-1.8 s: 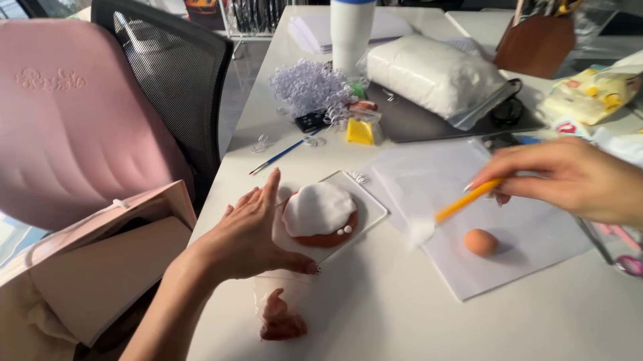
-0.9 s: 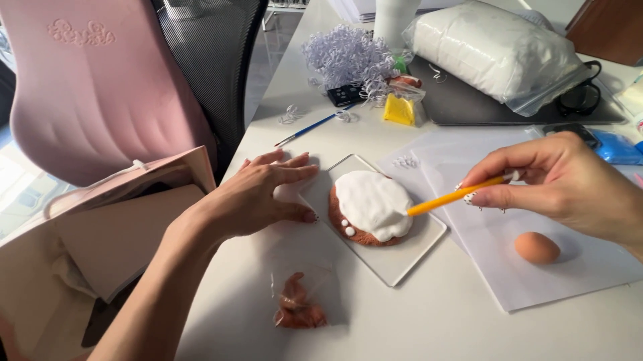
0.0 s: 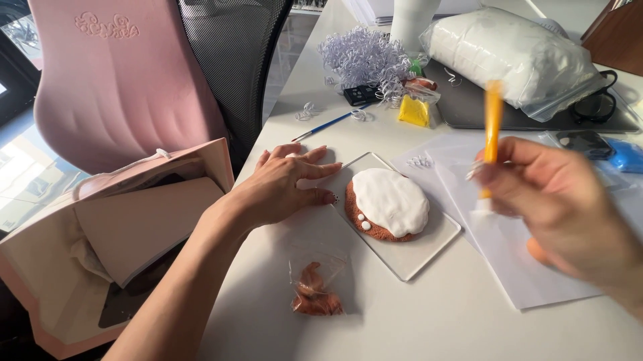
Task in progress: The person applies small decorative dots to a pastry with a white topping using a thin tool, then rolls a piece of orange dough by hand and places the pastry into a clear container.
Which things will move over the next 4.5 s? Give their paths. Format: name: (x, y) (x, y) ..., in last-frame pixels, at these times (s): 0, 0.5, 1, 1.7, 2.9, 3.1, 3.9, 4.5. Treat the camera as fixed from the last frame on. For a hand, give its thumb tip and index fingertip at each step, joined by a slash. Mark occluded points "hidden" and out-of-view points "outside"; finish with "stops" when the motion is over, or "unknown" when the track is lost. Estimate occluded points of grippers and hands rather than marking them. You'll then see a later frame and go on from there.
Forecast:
yellow sculpting tool with white tips: (491, 140) (437, 218) (423, 212) (425, 203) outside outside outside outside
left hand: (331, 197)/(339, 168) (332, 200)/(339, 171) (332, 200)/(339, 171) (332, 200)/(339, 169) (352, 246)/(347, 152) (356, 243)/(337, 165) (362, 246)/(325, 207) (358, 238)/(330, 201)
right hand: (478, 173)/(475, 165) (404, 229)/(399, 221) (398, 224)/(395, 219) (398, 219)/(397, 216) (562, 124)/(550, 168) (608, 211)/(627, 238) outside (466, 325)/(463, 273)

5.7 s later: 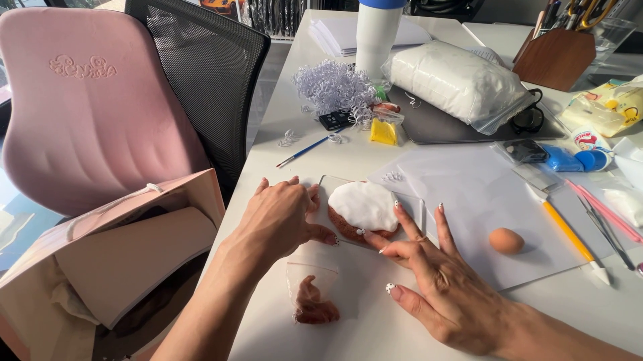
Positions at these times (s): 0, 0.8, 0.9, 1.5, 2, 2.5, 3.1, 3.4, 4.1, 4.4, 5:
clay pastry with white topping: (364, 212) (359, 204) (361, 203) (370, 200) (370, 200) (370, 200) (370, 200) (370, 200) (370, 200) (370, 200) (353, 193)
clear acrylic plate: (369, 217) (365, 208) (367, 207) (377, 206) (377, 206) (377, 206) (377, 206) (377, 206) (377, 206) (377, 206) (358, 199)
orange clay ball: (505, 241) (505, 241) (505, 241) (478, 232) (481, 202) (484, 224) hidden hidden hidden hidden (467, 207)
left hand: (337, 247)/(310, 216) (346, 248)/(299, 226) (351, 247)/(300, 227) (325, 244)/(280, 205) (457, 170)/(473, 187) (478, 190)/(473, 221) (438, 176)/(497, 160) (451, 188)/(514, 175) (464, 193)/(511, 174) (446, 153)/(480, 170) (345, 238)/(295, 179)
right hand: (395, 291)/(384, 264) (559, 171)/(575, 140) (600, 156)/(610, 146) (468, 234)/(463, 229) (472, 209)/(472, 154) (499, 196)/(476, 157) (489, 203)/(480, 150) (501, 204)/(488, 146) (508, 209)/(487, 157) (526, 208)/(485, 195) (459, 182)/(447, 203)

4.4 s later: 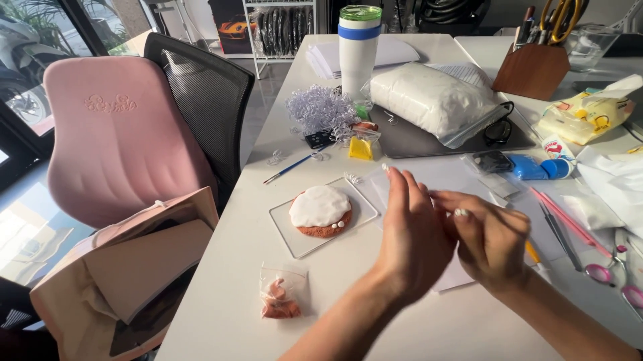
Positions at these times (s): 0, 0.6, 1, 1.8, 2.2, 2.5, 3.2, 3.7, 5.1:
orange clay ball: hidden (437, 214) (432, 213) (431, 220) (435, 211) (435, 213) (430, 225) (429, 226) hidden
left hand: (398, 165)/(426, 180) (321, 246)/(279, 192) (296, 250)/(266, 182) (402, 171)/(457, 205) (445, 209)/(451, 205) (445, 223)/(444, 206) (425, 243)/(425, 237) (408, 246)/(436, 218) (396, 256)/(430, 226)
right hand: (466, 214)/(440, 203) (431, 191)/(423, 210) (430, 199)/(414, 202) (428, 234)/(418, 191) (463, 219)/(454, 180) (538, 196)/(545, 205) (505, 238)/(541, 244) (498, 232)/(533, 244) (474, 226)/(469, 225)

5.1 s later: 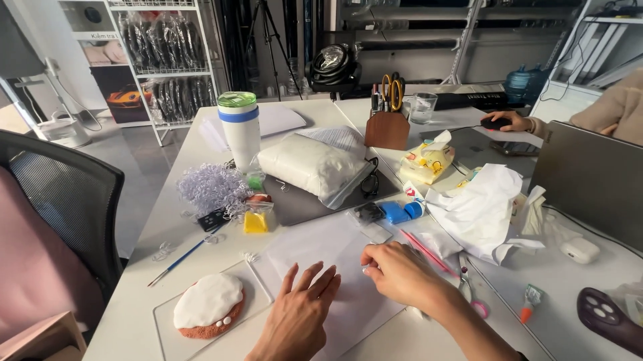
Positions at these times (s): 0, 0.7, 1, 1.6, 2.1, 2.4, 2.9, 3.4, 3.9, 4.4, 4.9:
clay pastry with white topping: (210, 305) (210, 305) (210, 305) (210, 305) (210, 305) (210, 305) (212, 302) (200, 303) (196, 298) (185, 275) (303, 273)
clear acrylic plate: (212, 312) (212, 312) (212, 312) (212, 312) (212, 312) (212, 312) (214, 309) (202, 310) (197, 306) (184, 284) (294, 282)
orange clay ball: hidden (337, 285) (335, 280) (331, 279) (312, 291) stops
left hand: (312, 317)/(337, 277) (302, 314)/(331, 273) (291, 311)/(328, 262) (302, 319)/(336, 267) (252, 289)/(220, 228) outside/(169, 274) outside/(177, 292) outside/(152, 309) (199, 359)/(153, 308) (157, 309)/(158, 271) (279, 264)/(283, 214)
right hand: (370, 269)/(367, 268) (372, 269)/(371, 269) (373, 265)/(371, 266) (358, 297)/(351, 248) (353, 287)/(353, 239) (343, 285)/(345, 239) (343, 281)/(337, 243) (338, 284)/(324, 263) (335, 282)/(323, 260) (345, 275)/(335, 241) (334, 339)/(339, 213)

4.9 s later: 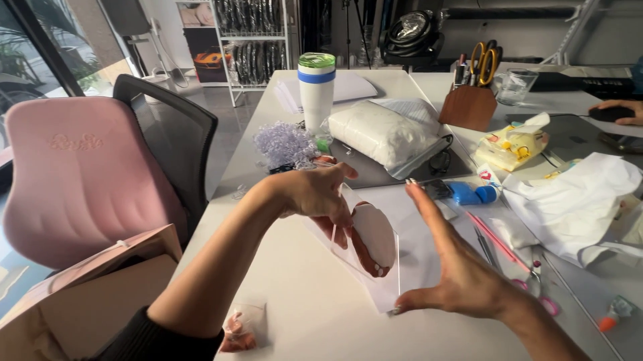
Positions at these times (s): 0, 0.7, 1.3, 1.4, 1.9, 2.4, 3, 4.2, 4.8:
clay pastry with white topping: (373, 239) (413, 233) (412, 222) (407, 222) (405, 222) (402, 221) (403, 222) (397, 222) (397, 221)
clear acrylic plate: (366, 245) (407, 242) (413, 225) (408, 226) (407, 227) (404, 225) (404, 226) (399, 226) (399, 224)
orange clay ball: (384, 257) (384, 257) (381, 250) (379, 249) (383, 247) (380, 245) (374, 246) stops
left hand: (347, 227)/(354, 180) (403, 190)/(393, 173) (354, 272)/(383, 248) (357, 270)/(384, 241) (356, 275)/(387, 238) (353, 275)/(383, 230) (386, 274)/(371, 236) (376, 278)/(383, 234) (379, 277)/(383, 229)
right hand: (394, 308)/(415, 187) (393, 275)/(411, 165) (422, 256)/(415, 164) (421, 258)/(412, 166) (416, 254)/(404, 166) (411, 254)/(400, 165) (417, 246)/(404, 183) (406, 246)/(398, 186) (409, 245)/(405, 188)

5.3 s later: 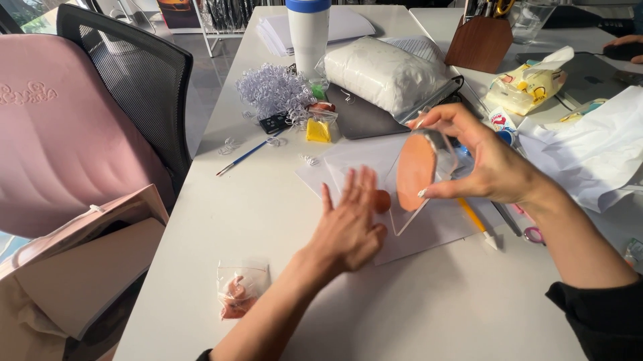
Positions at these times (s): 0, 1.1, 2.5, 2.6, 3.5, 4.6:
clay pastry with white topping: (416, 171) (406, 154) (402, 134) (404, 147) (403, 155) (388, 161)
clear acrylic plate: (421, 176) (415, 155) (405, 152) (408, 166) (407, 170) (399, 176)
left hand: (379, 229)/(372, 172) (423, 232)/(352, 163) (337, 219)/(387, 175) (325, 210)/(389, 153) (355, 148)/(405, 157) (349, 155)/(389, 164)
right hand: (427, 195)/(424, 130) (466, 162)/(449, 36) (449, 166)/(473, 154) (455, 182)/(475, 165) (433, 191)/(442, 136) (441, 191)/(486, 183)

